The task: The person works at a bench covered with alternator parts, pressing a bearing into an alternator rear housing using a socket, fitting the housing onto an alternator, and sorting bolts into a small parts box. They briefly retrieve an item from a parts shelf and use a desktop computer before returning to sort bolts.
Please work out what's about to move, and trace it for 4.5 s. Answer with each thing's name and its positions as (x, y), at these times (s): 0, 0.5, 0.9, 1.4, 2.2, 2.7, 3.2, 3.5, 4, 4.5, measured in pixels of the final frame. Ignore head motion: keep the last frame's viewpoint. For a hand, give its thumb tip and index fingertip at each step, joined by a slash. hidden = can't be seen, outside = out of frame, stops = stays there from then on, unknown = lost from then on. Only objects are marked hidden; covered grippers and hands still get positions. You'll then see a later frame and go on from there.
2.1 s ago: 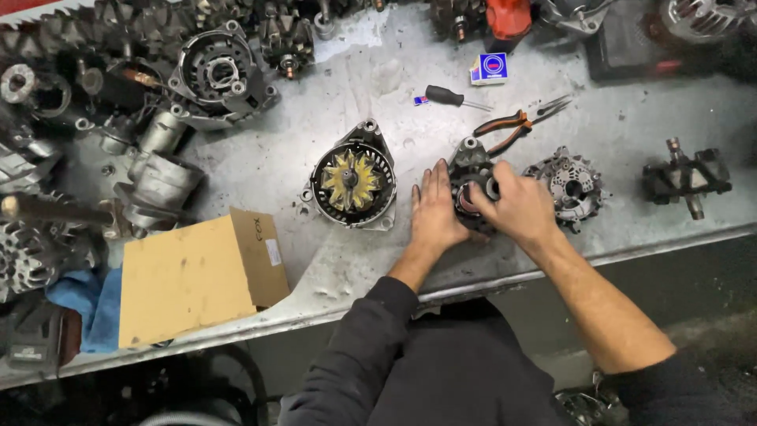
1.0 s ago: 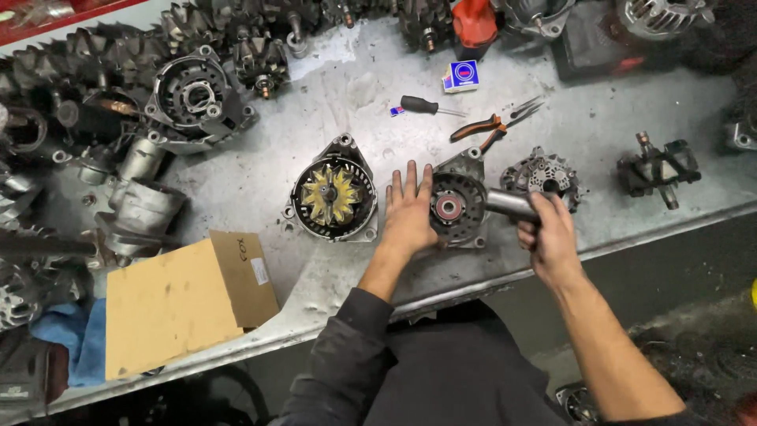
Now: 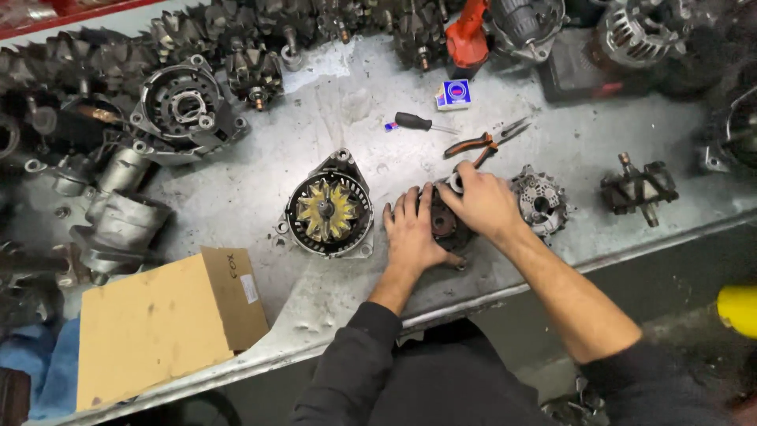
grey alternator housing with red bearing: (447, 220) (452, 221) (453, 222) (430, 277) (391, 328) (404, 276) (445, 319) (448, 303) (464, 259) (464, 257)
long steel socket: (458, 186) (469, 214) (519, 268) (552, 278) (463, 287) (480, 265) (570, 262) (590, 299) (527, 265) (504, 243)
left hand: (460, 266)/(427, 185) (461, 263)/(421, 189) (428, 237)/(389, 229) (409, 249)/(395, 236) (370, 289)/(380, 265) (365, 235)/(395, 240) (413, 226)/(459, 235) (425, 249)/(463, 264) (428, 207)/(473, 206) (420, 207)/(477, 187)
right hand: (439, 193)/(463, 184) (458, 215)/(480, 208) (517, 258)/(522, 257) (573, 276)/(569, 270) (485, 277)/(470, 290) (502, 260)/(481, 261) (600, 259)/(573, 251) (611, 300)/(599, 284) (557, 265)/(560, 248) (515, 238)/(531, 221)

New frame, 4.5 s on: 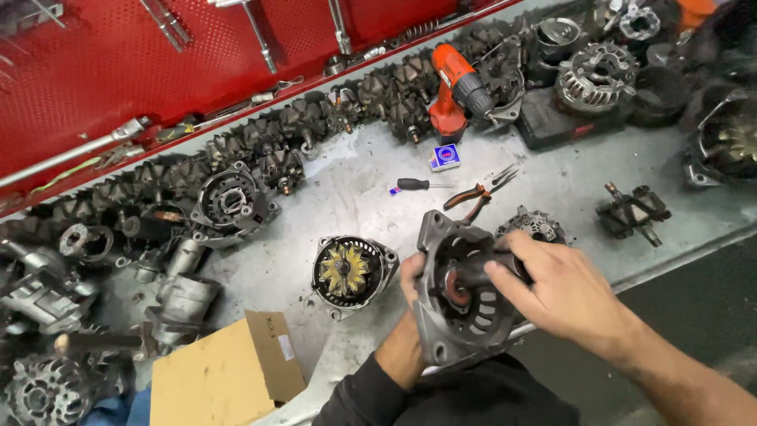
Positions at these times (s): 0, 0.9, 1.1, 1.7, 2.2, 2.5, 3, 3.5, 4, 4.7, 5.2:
grey alternator housing with red bearing: (464, 290) (453, 271) (456, 271) (439, 253) (433, 257) (428, 277) (432, 281) (434, 283) (440, 301) (415, 256) (410, 271)
long steel socket: (487, 271) (525, 257) (480, 256) (534, 252) (494, 266) (457, 278) (504, 255) (451, 277) (456, 288) (490, 254) (496, 264)
left hand: (418, 251)/(465, 228) (409, 245)/(458, 207) (405, 244)/(460, 202) (392, 236)/(442, 199) (385, 247)/(430, 214) (374, 259)/(439, 217) (382, 260)/(437, 212) (380, 254)/(438, 207) (385, 262)/(442, 214) (370, 251)/(422, 204) (368, 250)/(417, 225)
right hand: (494, 265)/(507, 250) (504, 244)/(516, 234) (484, 250)/(499, 241) (513, 244)/(523, 230) (479, 262)/(494, 254) (456, 273)/(472, 262) (483, 244)/(496, 239) (486, 251)/(495, 243) (445, 268)/(462, 254) (467, 254)/(480, 241) (498, 258)/(509, 241)

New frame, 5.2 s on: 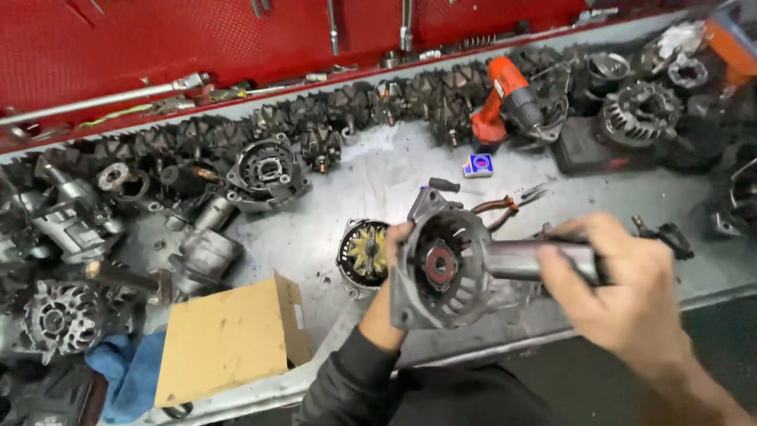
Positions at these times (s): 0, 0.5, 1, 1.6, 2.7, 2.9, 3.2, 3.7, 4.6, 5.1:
grey alternator housing with red bearing: (442, 265) (485, 355) (473, 392) (478, 390) (472, 394) (474, 397) (474, 398) (471, 390) stops
long steel socket: (541, 262) (553, 330) (558, 387) (538, 392) (498, 392) (506, 402) (495, 404) (500, 397) (494, 380) (493, 386)
left hand: (407, 238)/(455, 224) (458, 289)/(502, 300) (441, 314)/(487, 333) (448, 317)/(503, 333) (445, 326)/(488, 336) (443, 322)/(494, 338) (442, 317)/(490, 329) stops
right hand: (545, 256)/(556, 243) (577, 317)/(560, 310) (568, 391)/(575, 364) (531, 396)/(544, 375) (489, 394)/(499, 377) (499, 401)/(507, 385) (482, 399)/(489, 379) (493, 393)/(503, 379) (483, 378)/(493, 363) (478, 379)/(487, 363)

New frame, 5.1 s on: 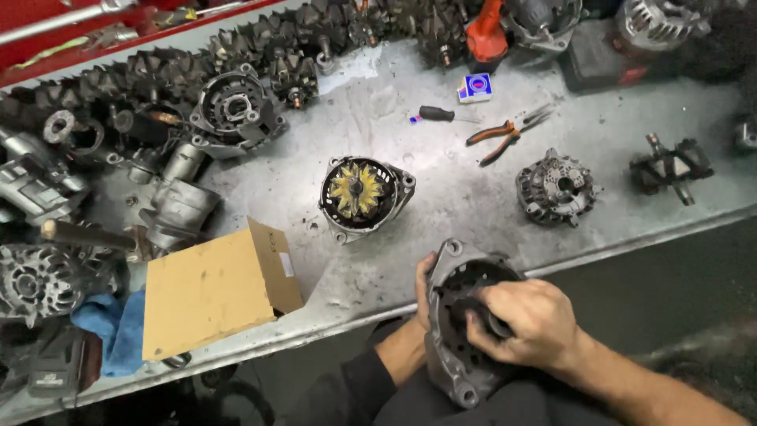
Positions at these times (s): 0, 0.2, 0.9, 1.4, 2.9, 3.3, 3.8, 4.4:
grey alternator housing with red bearing: (468, 319) (472, 316) (460, 316) (465, 323) (474, 311) (473, 315) (478, 318) (469, 289)
long steel socket: (487, 316) (519, 326) (486, 319) (488, 320) (508, 309) (503, 303) (499, 305) (514, 287)
left hand: (431, 249)/(485, 254) (434, 245)/(496, 253) (420, 248)/(481, 255) (425, 254)/(481, 259) (436, 249)/(493, 256) (434, 251)/(493, 256) (443, 250)/(495, 260) (425, 226)/(487, 228)
right hand: (472, 309)/(481, 294) (499, 320)/(510, 303) (475, 313)/(488, 302) (476, 306)/(492, 293) (498, 306)/(510, 295) (496, 289)/(512, 279) (489, 296)/(501, 284) (507, 281)/(520, 269)

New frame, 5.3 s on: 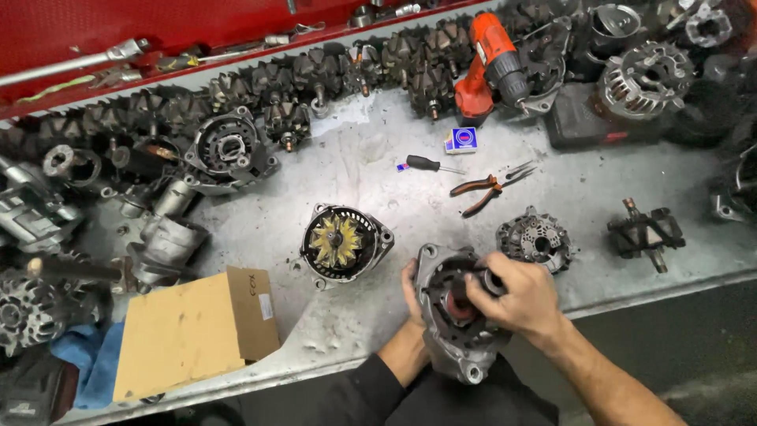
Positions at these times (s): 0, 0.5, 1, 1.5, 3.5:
grey alternator housing with red bearing: (461, 310) (440, 285) (438, 278) hidden hidden
long steel socket: (479, 285) (479, 199) (447, 182) hidden hidden
left hand: (412, 257)/(463, 253) (405, 254)/(433, 252) (409, 253)/(401, 261) (325, 276)/(330, 268) outside
right hand: (472, 275)/(486, 267) (472, 192)/(489, 184) (435, 194)/(449, 181) (383, 285)/(374, 277) unknown

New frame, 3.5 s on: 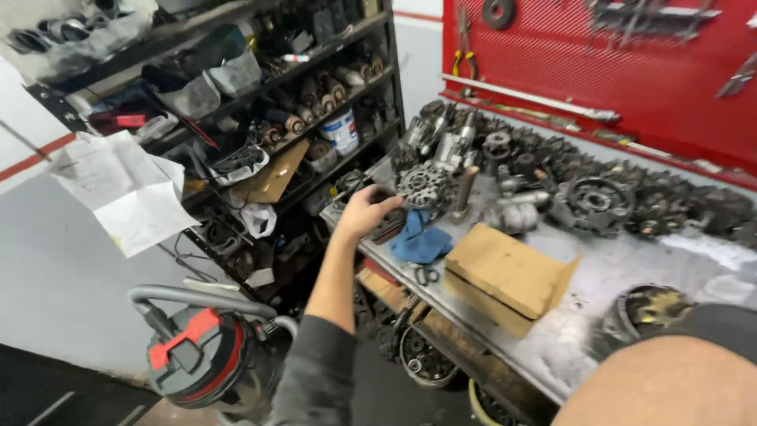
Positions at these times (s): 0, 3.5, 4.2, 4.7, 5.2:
wide dark metal sleeve with flange: (381, 198) hidden hidden hidden (463, 364)
small dark metal bushing: hidden (73, 1) outside (283, 105) (454, 344)
left hand: (399, 202)/(393, 201) (76, 13)/(84, 6) outside (292, 107)/(294, 119) (463, 350)/(469, 368)

